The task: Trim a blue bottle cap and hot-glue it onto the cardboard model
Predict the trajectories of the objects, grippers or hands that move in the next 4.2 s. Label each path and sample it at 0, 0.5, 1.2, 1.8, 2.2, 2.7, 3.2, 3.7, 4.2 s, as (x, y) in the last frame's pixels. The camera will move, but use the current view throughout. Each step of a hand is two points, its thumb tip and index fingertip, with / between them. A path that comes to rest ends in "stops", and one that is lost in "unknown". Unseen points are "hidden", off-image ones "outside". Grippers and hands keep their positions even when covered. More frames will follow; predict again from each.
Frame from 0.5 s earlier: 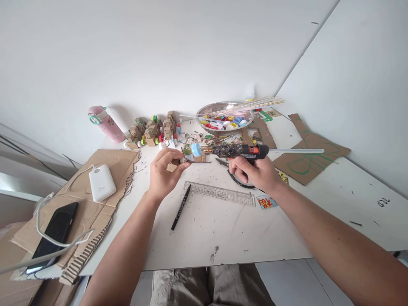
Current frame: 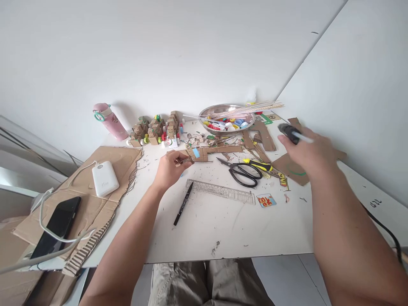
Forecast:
small cardboard model with a blue wheel: (189, 156) (198, 165) (205, 173) (204, 174) (203, 174) (203, 172) (206, 172) stops
left hand: (189, 162)/(186, 162) (198, 170)/(195, 169) (204, 177)/(200, 177) (198, 177)/(201, 176) (198, 175)/(203, 174) (196, 175)/(195, 158) (202, 168)/(199, 153) (205, 172)/(205, 169) (201, 179)/(203, 162)

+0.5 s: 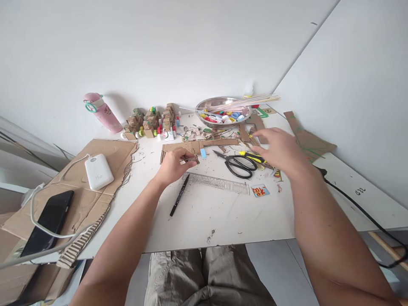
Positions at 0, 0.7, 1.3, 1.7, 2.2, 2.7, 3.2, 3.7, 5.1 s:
small cardboard model with a blue wheel: (194, 157) (202, 164) (200, 166) (200, 166) (200, 164) (203, 164) stops
left hand: (195, 162)/(192, 162) (201, 169)/(197, 169) (195, 169)/(197, 169) (194, 168)/(199, 167) (193, 168)/(191, 151) (198, 160)/(196, 146) (201, 164)/(201, 161) (198, 171)/(200, 155) (182, 165)/(183, 158)
right hand: (242, 149)/(251, 144) (205, 169)/(206, 162) (204, 175)/(202, 161) (204, 174)/(200, 162) (200, 175)/(196, 153) (200, 173)/(197, 158) (205, 158)/(203, 162) (206, 166)/(211, 169) (213, 165)/(213, 168)

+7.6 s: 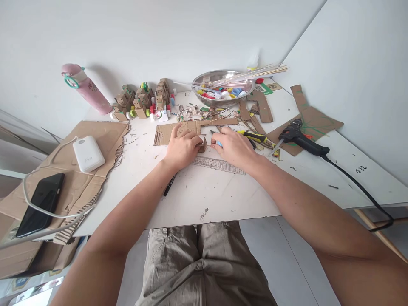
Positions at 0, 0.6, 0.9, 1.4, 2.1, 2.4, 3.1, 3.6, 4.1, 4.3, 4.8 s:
blue bottle cap: (219, 144) (218, 145) (219, 145) (231, 127) (215, 137) (213, 137) (214, 137) (214, 138) (212, 139) (211, 139) (210, 142)
left hand: (194, 144)/(201, 147) (194, 143)/(199, 150) (195, 142)/(198, 149) (188, 140)/(192, 145) (191, 142)/(195, 148) stops
right hand: (209, 144)/(207, 148) (209, 144)/(207, 148) (209, 145)/(207, 148) (210, 126)/(218, 134) (217, 137)/(211, 135) (213, 138)/(207, 134) (204, 147)/(205, 136) (204, 146)/(205, 138) (203, 146)/(204, 139) (202, 147)/(203, 139) (203, 150)/(202, 140)

